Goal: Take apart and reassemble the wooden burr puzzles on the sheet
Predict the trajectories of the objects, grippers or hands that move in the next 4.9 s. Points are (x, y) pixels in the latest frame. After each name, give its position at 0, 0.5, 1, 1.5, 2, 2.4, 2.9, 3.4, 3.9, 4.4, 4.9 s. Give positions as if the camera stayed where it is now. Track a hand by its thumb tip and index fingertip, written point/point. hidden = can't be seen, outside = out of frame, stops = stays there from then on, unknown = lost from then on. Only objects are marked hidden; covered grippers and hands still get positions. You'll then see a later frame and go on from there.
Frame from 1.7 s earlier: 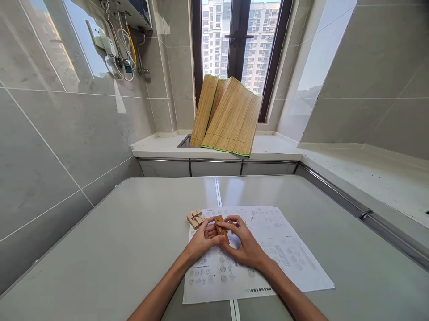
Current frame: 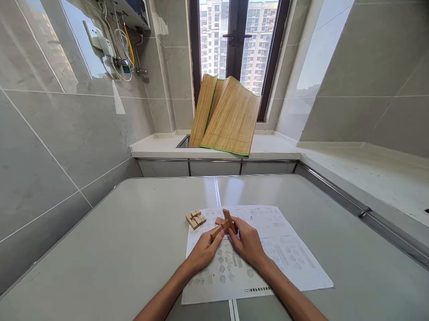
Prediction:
brown wooden plank with straight slot: (228, 220) (241, 210) (238, 211) (226, 218) (222, 224) (219, 230) (218, 239) (213, 233) (209, 227) stops
brown wooden plank with cross notch: (220, 221) (220, 221) (220, 221) (220, 221) (221, 232) (216, 238) (217, 244) (213, 242) (206, 235) stops
brown wooden plank with side notch: (219, 231) (228, 234) (220, 237) (216, 242) (219, 247) (214, 246) (216, 250) (212, 248) (209, 246) (200, 245) (200, 245)
left hand: (225, 234)/(230, 239) (230, 240)/(238, 231) (219, 225)/(218, 237) (212, 229)/(205, 245) (212, 232)/(203, 246) (224, 245)/(221, 229) (222, 249)/(222, 232) (215, 240)/(216, 226) (209, 226)/(207, 220) (190, 211)/(190, 209) (203, 219)/(192, 208)
right hand: (232, 229)/(226, 221) (238, 219)/(237, 221) (240, 218)/(238, 214) (237, 221)/(233, 217) (232, 228)/(227, 224) (228, 234)/(224, 231) (227, 236)/(221, 231) (228, 235)/(222, 228) (230, 232)/(224, 229) stops

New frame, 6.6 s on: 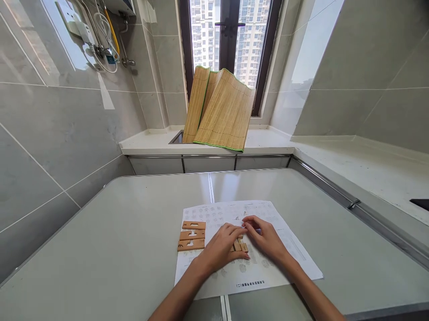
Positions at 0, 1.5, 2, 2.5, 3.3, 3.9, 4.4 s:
light wooden burr puzzle: (240, 244) (236, 236) (233, 231) (226, 225) (234, 232) (231, 234) (235, 235)
left hand: (251, 263)/(251, 231) (242, 253)/(238, 228) (232, 228)/(232, 223) (225, 221)/(224, 215) (236, 245)/(236, 221) (234, 244)/(235, 224) (240, 252)/(237, 222)
right hand: (246, 223)/(243, 223) (244, 231)/(241, 228) (243, 229)/(241, 224) (240, 236)/(237, 231) (242, 235)/(239, 230) (242, 234)/(238, 231) (244, 232)/(248, 243)

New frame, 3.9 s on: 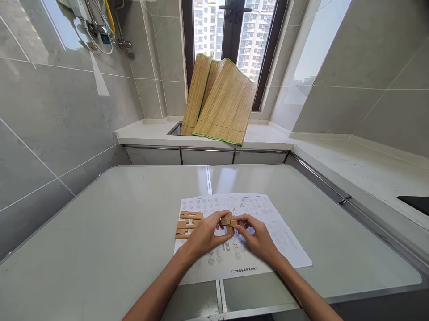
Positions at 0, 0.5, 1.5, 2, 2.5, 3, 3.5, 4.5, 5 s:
light wooden burr puzzle: (229, 223) (232, 224) (260, 195) (265, 196) stops
brown wooden plank with straight slot: (191, 215) (191, 215) (192, 214) (200, 213) (211, 211) (204, 200) (204, 197) (217, 205) (217, 204)
brown wooden plank with cross notch: (188, 224) (188, 224) (190, 223) (201, 221) (215, 218) (216, 213) (212, 203) (211, 198) (211, 197)
brown wooden plank with side notch: (184, 234) (184, 234) (188, 232) (202, 228) (217, 228) (209, 222) stops
left hand: (231, 233)/(231, 214) (236, 240)/(234, 212) (190, 243)/(190, 211) (201, 234)/(197, 211) (210, 212)/(205, 213) (202, 202)/(204, 201) (203, 205)/(206, 196) (210, 214)/(218, 203) (211, 214)/(216, 202)
right hand: (238, 223)/(235, 221) (241, 221)/(243, 232) (263, 197)/(263, 204) (263, 197)/(267, 210) (221, 233)/(222, 226) (225, 211)/(222, 218) (220, 204)/(215, 209) (216, 210)/(214, 218) (216, 211)/(214, 217)

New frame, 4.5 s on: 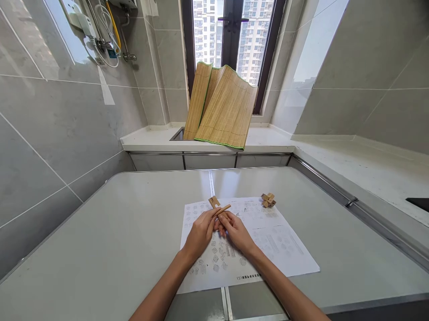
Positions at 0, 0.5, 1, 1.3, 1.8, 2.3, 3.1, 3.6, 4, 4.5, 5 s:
brown wooden plank with straight slot: (221, 210) (221, 210) (220, 212) (221, 213) (209, 208) (210, 211) (220, 213) stops
brown wooden plank with cross notch: (215, 203) (215, 203) (213, 206) (214, 207) (204, 204) (206, 207) (210, 212) (209, 210) (211, 210) (214, 210) (211, 214)
brown wooden plank with side notch: (216, 228) (216, 228) (216, 228) (216, 228) (214, 227) (220, 218) (227, 205) (224, 209) (221, 214) stops
left hand: (215, 219)/(222, 209) (216, 220)/(220, 207) (215, 210)/(218, 212) (217, 211)/(219, 215) (205, 206)/(210, 207) (206, 206)/(210, 209) (215, 214)/(214, 215) (214, 212)/(212, 212) (214, 212)/(213, 213) (215, 214)/(217, 223) unknown
right hand: (220, 215)/(218, 223) (220, 216)/(218, 223) (219, 218)/(214, 220) (219, 219)/(217, 223) (220, 224)/(218, 218) (224, 220)/(225, 222) (228, 215)/(231, 216) (228, 216)/(229, 223) (227, 221)/(228, 229) (226, 220)/(230, 230) (224, 221)/(230, 233)

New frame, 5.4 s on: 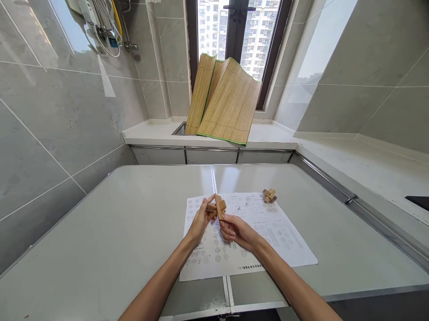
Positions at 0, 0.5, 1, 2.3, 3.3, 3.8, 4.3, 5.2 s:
brown wooden plank with straight slot: (219, 207) (218, 207) (215, 210) (255, 188) stops
brown wooden plank with cross notch: (211, 210) (211, 210) (212, 211) (255, 189) stops
brown wooden plank with side notch: (219, 208) (216, 210) (214, 215) (256, 188) stops
left hand: (205, 199)/(216, 194) (206, 199)/(219, 197) (206, 199)/(222, 204) (214, 202)/(219, 206) stops
right hand: (223, 215)/(226, 228) (221, 214)/(226, 229) (217, 222)/(218, 235) (248, 193)/(248, 204) (232, 206)/(239, 215) (233, 206)/(239, 215) (233, 206)/(239, 215) (274, 190)/(278, 196)

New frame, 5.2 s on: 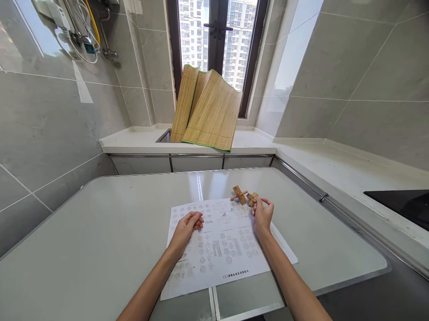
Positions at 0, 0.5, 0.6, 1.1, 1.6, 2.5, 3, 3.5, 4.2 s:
light wooden burr puzzle: (253, 200) (253, 199) (253, 199) (256, 194) (209, 217) (208, 226) (205, 226) (206, 228) (212, 211)
left hand: (200, 213)/(203, 217) (201, 214)/(204, 218) (200, 214)/(203, 217) (202, 215)/(204, 219) (212, 225)/(206, 210) (216, 237)/(211, 220) (216, 235)/(207, 222) (214, 240)/(209, 223) (192, 220)/(184, 210)

